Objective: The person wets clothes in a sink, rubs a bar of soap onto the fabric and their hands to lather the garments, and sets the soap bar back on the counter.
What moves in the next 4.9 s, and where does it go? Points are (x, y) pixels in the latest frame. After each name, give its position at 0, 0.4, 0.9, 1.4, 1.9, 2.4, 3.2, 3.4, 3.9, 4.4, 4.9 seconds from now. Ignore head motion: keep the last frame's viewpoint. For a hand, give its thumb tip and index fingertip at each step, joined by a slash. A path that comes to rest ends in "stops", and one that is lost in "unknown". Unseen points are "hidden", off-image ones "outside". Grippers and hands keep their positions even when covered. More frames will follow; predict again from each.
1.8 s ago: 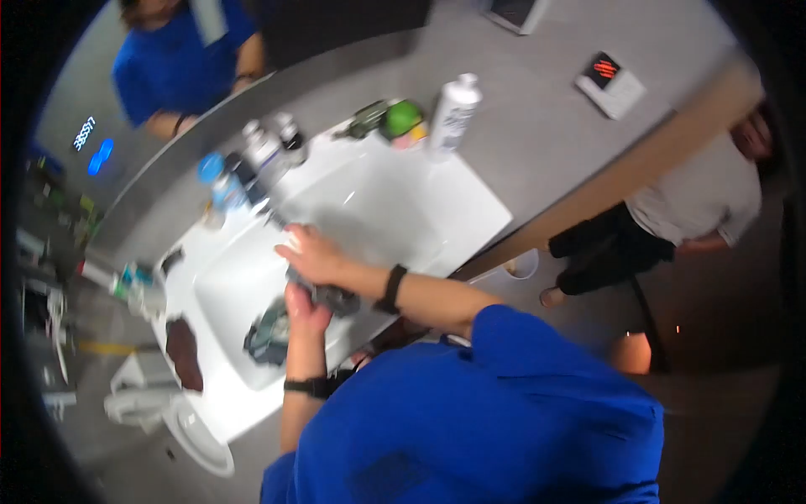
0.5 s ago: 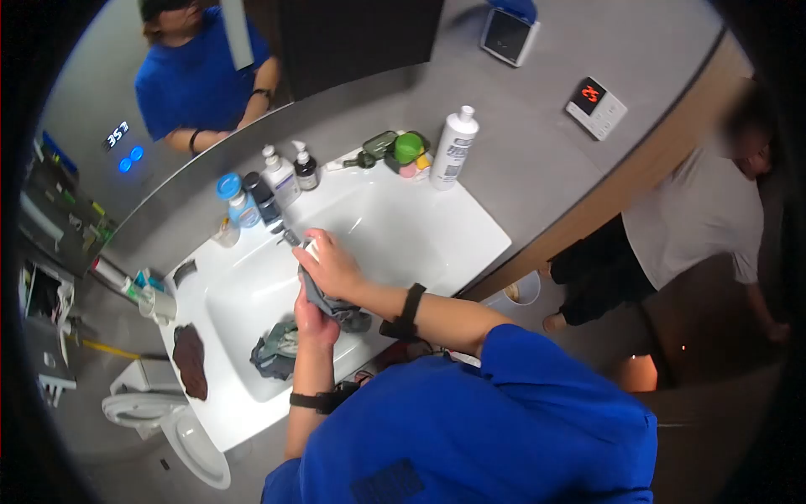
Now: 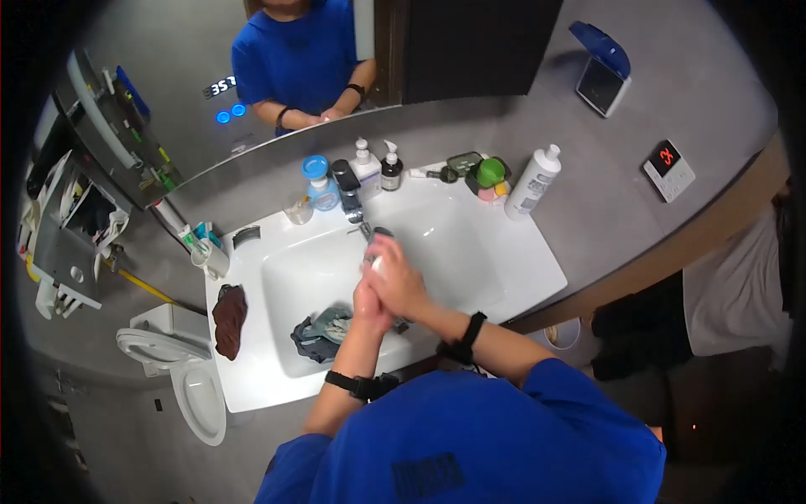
white soap bar: (377, 263) (394, 251) (384, 262) (402, 259) (475, 227) (401, 308) (449, 243) (447, 229) (423, 237) (377, 259) (359, 294)
grey underwear: (382, 246) (393, 292) (382, 286) (381, 276) (381, 262) (382, 257) (377, 277) (382, 258) (392, 285) (364, 280) (376, 280)
left hand: (365, 262)/(387, 252) (369, 261)/(392, 252) (361, 262)/(383, 252) (365, 246)/(373, 243) (326, 229)/(338, 217) (371, 233)/(383, 203) (295, 282)/(301, 279) (296, 291)/(304, 291) (381, 273)/(392, 262) (373, 278)/(386, 268) (362, 277)/(377, 270)
right hand: (370, 263)/(377, 246) (380, 252)/(391, 240) (366, 269)/(372, 247) (389, 264)/(390, 255) (457, 199)/(460, 196) (375, 285)/(372, 285) (430, 198)/(429, 202) (440, 174)/(429, 184) (392, 248)/(404, 232) (366, 273)/(373, 262) (352, 279)/(356, 264)

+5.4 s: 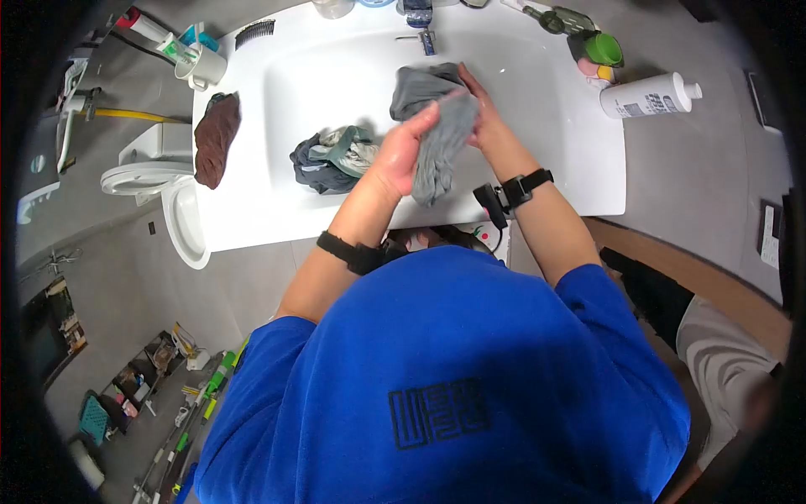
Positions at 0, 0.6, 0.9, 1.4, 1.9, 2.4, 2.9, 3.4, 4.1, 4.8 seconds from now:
white soap bar: (410, 107) (429, 88) (417, 96) (442, 116) (519, 131) (427, 111) (453, 121) (500, 130) (406, 138) (456, 125)
grey underwear: (435, 126) (433, 154) (427, 156) (399, 126) (425, 106) (396, 104) (426, 147) (462, 193) stops
pale patterned underwear with green waistband: (345, 149) (345, 149) (345, 149) (345, 149) (345, 149) (345, 149) (345, 149) (321, 153) (332, 99) (379, 135)
left hand: (426, 100)/(454, 100) (411, 106)/(437, 102) (396, 103)/(432, 103) (374, 87)/(410, 83) (307, 79)/(351, 55) (410, 104)/(425, 90) (419, 110)/(438, 111) (390, 142)/(370, 123) (265, 67)/(293, 17) (334, 100)/(388, 78)
right hand: (458, 67)/(431, 77) (408, 92)/(424, 71) (401, 94)/(416, 70) (423, 108)/(439, 88) (529, 75)/(506, 58) (406, 115)/(430, 80) (405, 98)/(415, 86) (488, 94)/(487, 96) (365, 121)/(361, 103) (404, 135)/(424, 101)

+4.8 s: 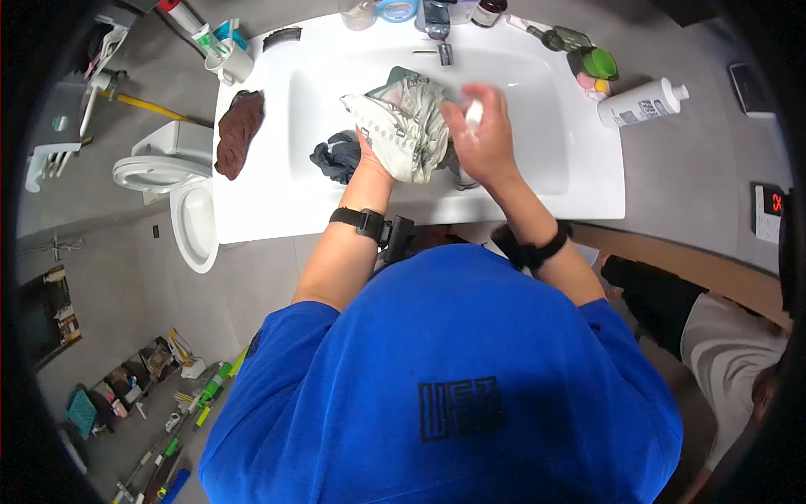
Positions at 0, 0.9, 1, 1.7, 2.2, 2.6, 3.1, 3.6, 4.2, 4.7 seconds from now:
white soap bar: (474, 115) (397, 117) (395, 127) (428, 86) (469, 143) (482, 130) (436, 143) (534, 102) (502, 61) (455, 128)
pale patterned underwear with green waistband: (404, 123) (385, 116) (386, 119) (420, 140) (456, 141) (419, 84) (407, 81) (425, 98) (492, 133) (460, 131)
left hand: (360, 97)/(410, 81) (356, 97)/(403, 79) (356, 96)/(406, 78) (363, 95)/(415, 85) (422, 102)/(442, 88) (297, 53)/(352, 29) unknown
right hand: (429, 121)/(446, 94) (382, 122)/(392, 91) (383, 123)/(389, 88) (398, 104)/(410, 73) (456, 104)/(440, 106) (463, 108)/(456, 95) (416, 108)/(408, 110) (540, 61)/(531, 38) (487, 35)/(479, 18) (422, 100)/(428, 97)

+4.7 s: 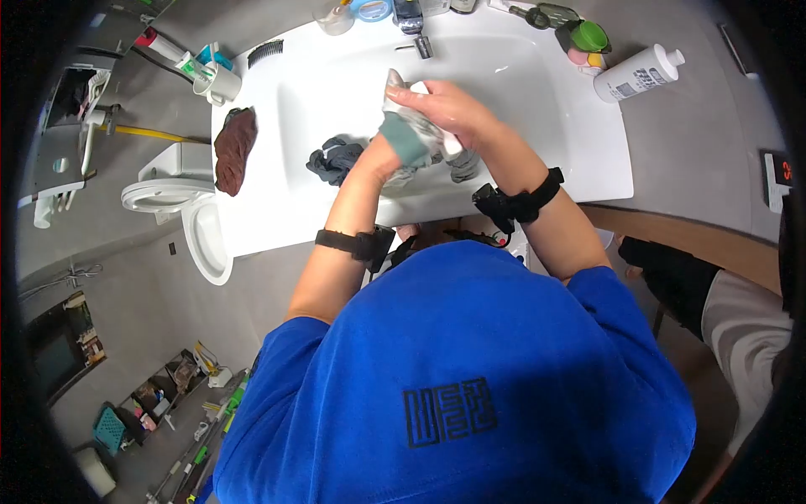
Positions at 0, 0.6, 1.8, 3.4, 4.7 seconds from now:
white soap bar: (437, 122) (432, 122) (370, 139) (405, 86) (443, 108)
pale patterned underwear with green waistband: (408, 132) (400, 138) (387, 136) (380, 145) (367, 141)
left hand: (430, 115)/(433, 109) (383, 118)/(397, 112) (421, 114)/(411, 84) (389, 105)/(405, 92) (374, 106)/(392, 89)
right hand: (398, 98)/(406, 94) (412, 130)/(411, 122) (367, 120)/(373, 89) (393, 94)/(404, 78) (412, 93)/(401, 79)

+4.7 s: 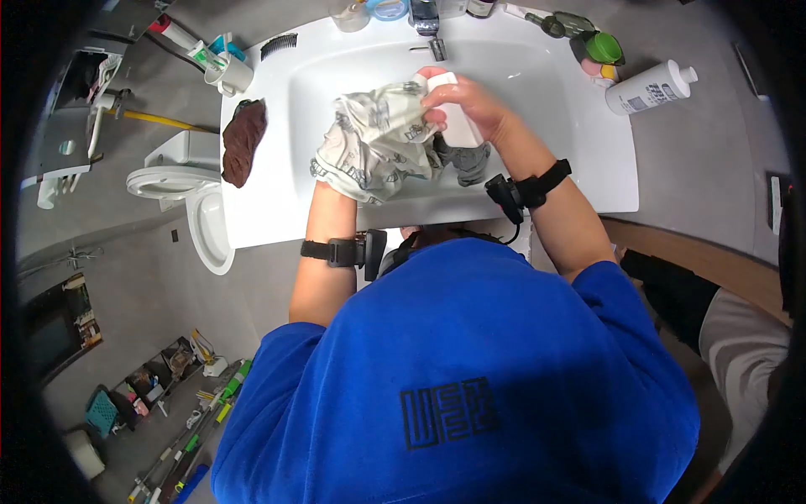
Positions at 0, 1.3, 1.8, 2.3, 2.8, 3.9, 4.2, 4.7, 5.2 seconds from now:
white soap bar: (455, 112) (396, 104) (367, 153) (378, 118) (399, 94) (408, 88) (393, 98) (372, 139) (409, 87)
pale patterned underwear with green waistband: (377, 141) (384, 159) (380, 155) hidden hidden (385, 141) (409, 153) (386, 133) (393, 152)
left hand: (385, 107)/(405, 91) (352, 109)/(392, 78) (391, 112)/(405, 83) unknown
right hand: (424, 95)/(414, 81) (377, 104)/(398, 77) (351, 152)/(355, 101) (375, 108)/(390, 72) (375, 103)/(395, 73) (387, 105)/(383, 84) (367, 110)/(410, 74) (361, 145)/(371, 103) (379, 104)/(405, 71)

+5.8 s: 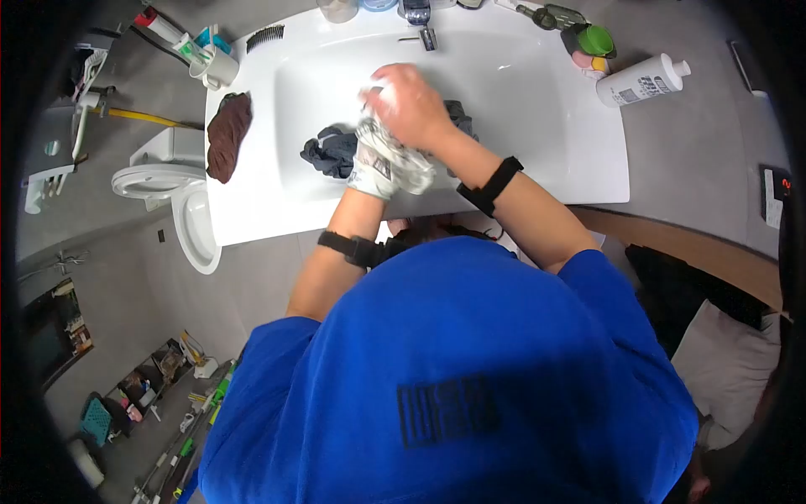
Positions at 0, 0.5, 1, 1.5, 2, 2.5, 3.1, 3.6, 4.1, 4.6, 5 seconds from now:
white soap bar: (387, 96) (368, 127) (419, 70) (416, 75) (413, 80) (450, 107) (461, 133) (494, 113) (466, 102) (490, 116) (474, 64)
pale patterned underwear with green waistband: (389, 154) (387, 145) (396, 142) (402, 129) (394, 144) (399, 122) (373, 84) (395, 94) (400, 113) (417, 114) (404, 93)
left hand: (427, 129)/(422, 93) (432, 115)/(421, 81) (434, 135)/(432, 98) (419, 140)/(423, 109) (417, 94)/(426, 99) (419, 90)/(421, 89) (390, 53)/(378, 39) (363, 67)/(372, 72) (369, 54)/(392, 59) (379, 134)/(374, 114) (327, 63)/(373, 49)
right hand: (364, 97)/(380, 74) (346, 135)/(357, 97) (396, 66)/(416, 59) (432, 60)/(408, 85) (389, 75)/(402, 73) (424, 65)/(426, 68) (431, 116)/(431, 102) (454, 63)/(446, 50) (443, 102)/(441, 79) (454, 64)/(447, 68) (453, 2)/(443, 12)

